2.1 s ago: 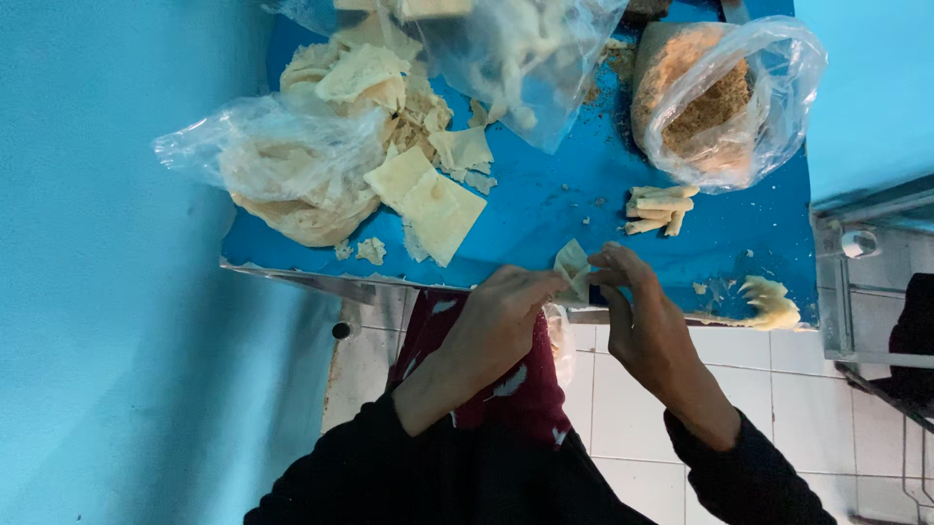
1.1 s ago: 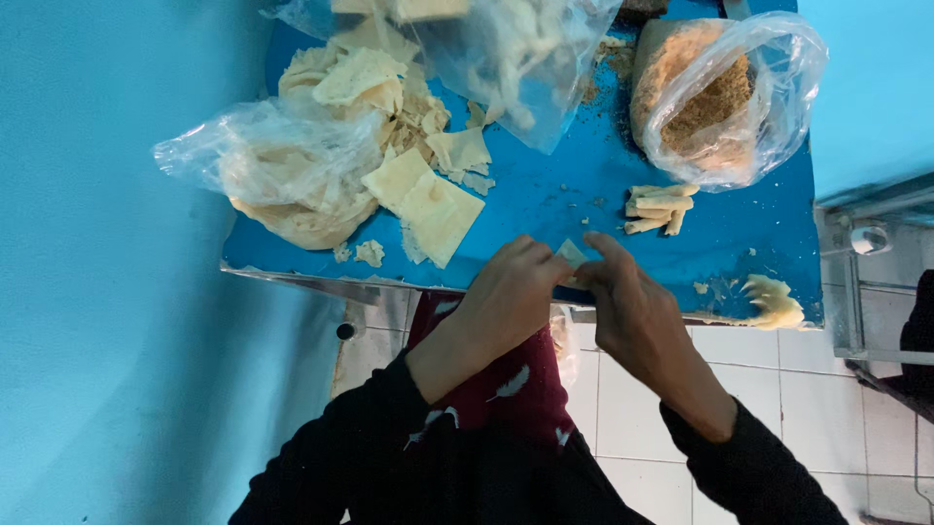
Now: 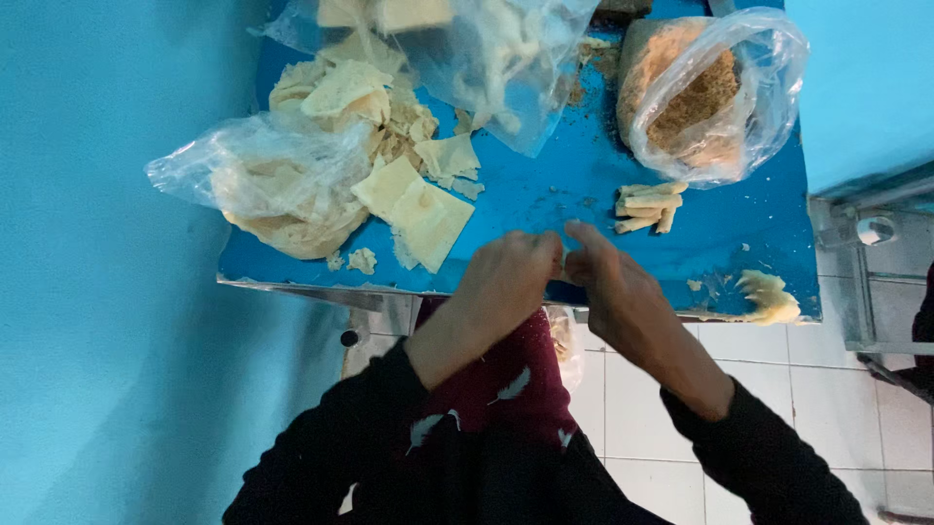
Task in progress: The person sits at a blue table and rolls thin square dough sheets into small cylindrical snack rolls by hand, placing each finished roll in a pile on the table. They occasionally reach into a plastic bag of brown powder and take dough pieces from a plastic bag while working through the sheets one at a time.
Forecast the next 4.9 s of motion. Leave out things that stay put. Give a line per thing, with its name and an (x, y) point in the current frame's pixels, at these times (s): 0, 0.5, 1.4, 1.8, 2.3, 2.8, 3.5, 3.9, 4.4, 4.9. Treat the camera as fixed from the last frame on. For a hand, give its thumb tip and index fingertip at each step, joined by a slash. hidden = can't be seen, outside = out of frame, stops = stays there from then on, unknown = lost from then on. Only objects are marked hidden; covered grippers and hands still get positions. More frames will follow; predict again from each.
thin dough sheet / snack roll: (563, 262) (564, 281) (562, 250) (629, 212) (651, 201) stops
thin dough sheet / snack roll: (430, 223) (430, 223) (430, 223) (436, 222) (461, 208) (536, 241) (562, 271) stops
left hand: (552, 268)/(546, 261) (542, 287)/(553, 266) (571, 282)/(553, 217) (421, 217)/(415, 191) (459, 215)/(447, 209) (530, 243)/(516, 202) (533, 314)/(530, 289) (520, 317)/(527, 290) (528, 309)/(542, 290) (529, 308)/(545, 290)
right hand: (588, 280)/(574, 224) (589, 287)/(573, 232) (607, 285)/(574, 221) (642, 223)/(659, 171) (489, 250)/(524, 167) (563, 241)/(585, 168) (771, 358)/(741, 297) (751, 356)/(735, 292) (597, 293)/(556, 245) (618, 306)/(556, 281)

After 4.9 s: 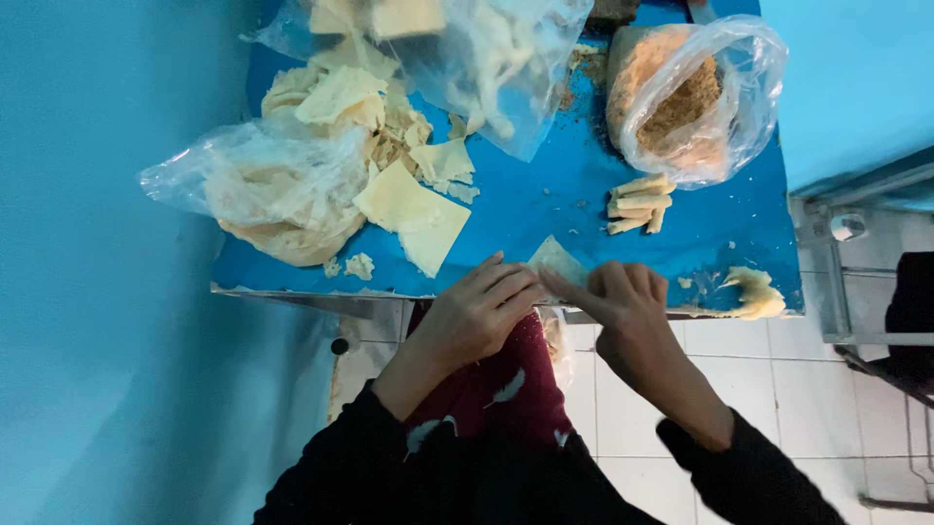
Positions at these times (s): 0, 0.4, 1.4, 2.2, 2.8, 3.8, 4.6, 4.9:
left hand: (524, 309)/(538, 291) (527, 310)/(532, 293) (527, 281)/(510, 268) (522, 280)/(506, 278) (532, 293)/(545, 278) (527, 309)/(540, 274) (525, 309)/(534, 276) (529, 314)/(545, 281)
right hand: (610, 305)/(550, 282) (677, 122)/(663, 99) (675, 118)/(702, 82) (624, 297)/(610, 268) (600, 287)/(601, 247) (586, 292)/(597, 252) stops

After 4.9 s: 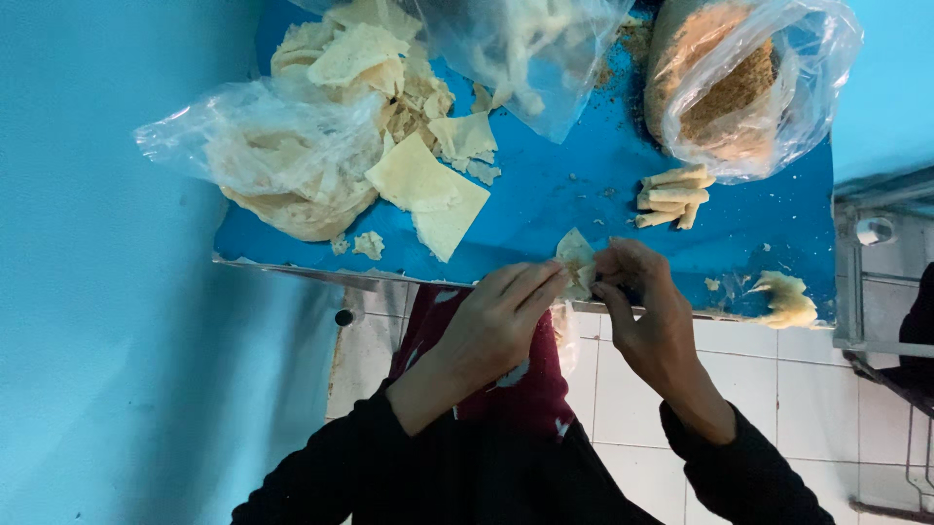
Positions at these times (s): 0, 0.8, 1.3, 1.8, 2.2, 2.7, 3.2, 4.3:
thin dough sheet / snack roll: (575, 265) (574, 265) (573, 260) (570, 255) (569, 257) (571, 250) stops
left hand: (541, 306)/(561, 272) (539, 304)/(554, 273) (543, 281)/(547, 270) (548, 287)/(554, 273) (554, 265)/(556, 263) (550, 273)/(549, 269) (539, 271)/(537, 258) (499, 239)/(492, 190)
right hand: (598, 286)/(616, 242) (589, 297)/(606, 249) (588, 287)/(591, 242) (589, 277)/(588, 228) (588, 266)/(584, 214) (589, 273)/(591, 224) (587, 259)/(586, 214) (582, 252)/(600, 193)

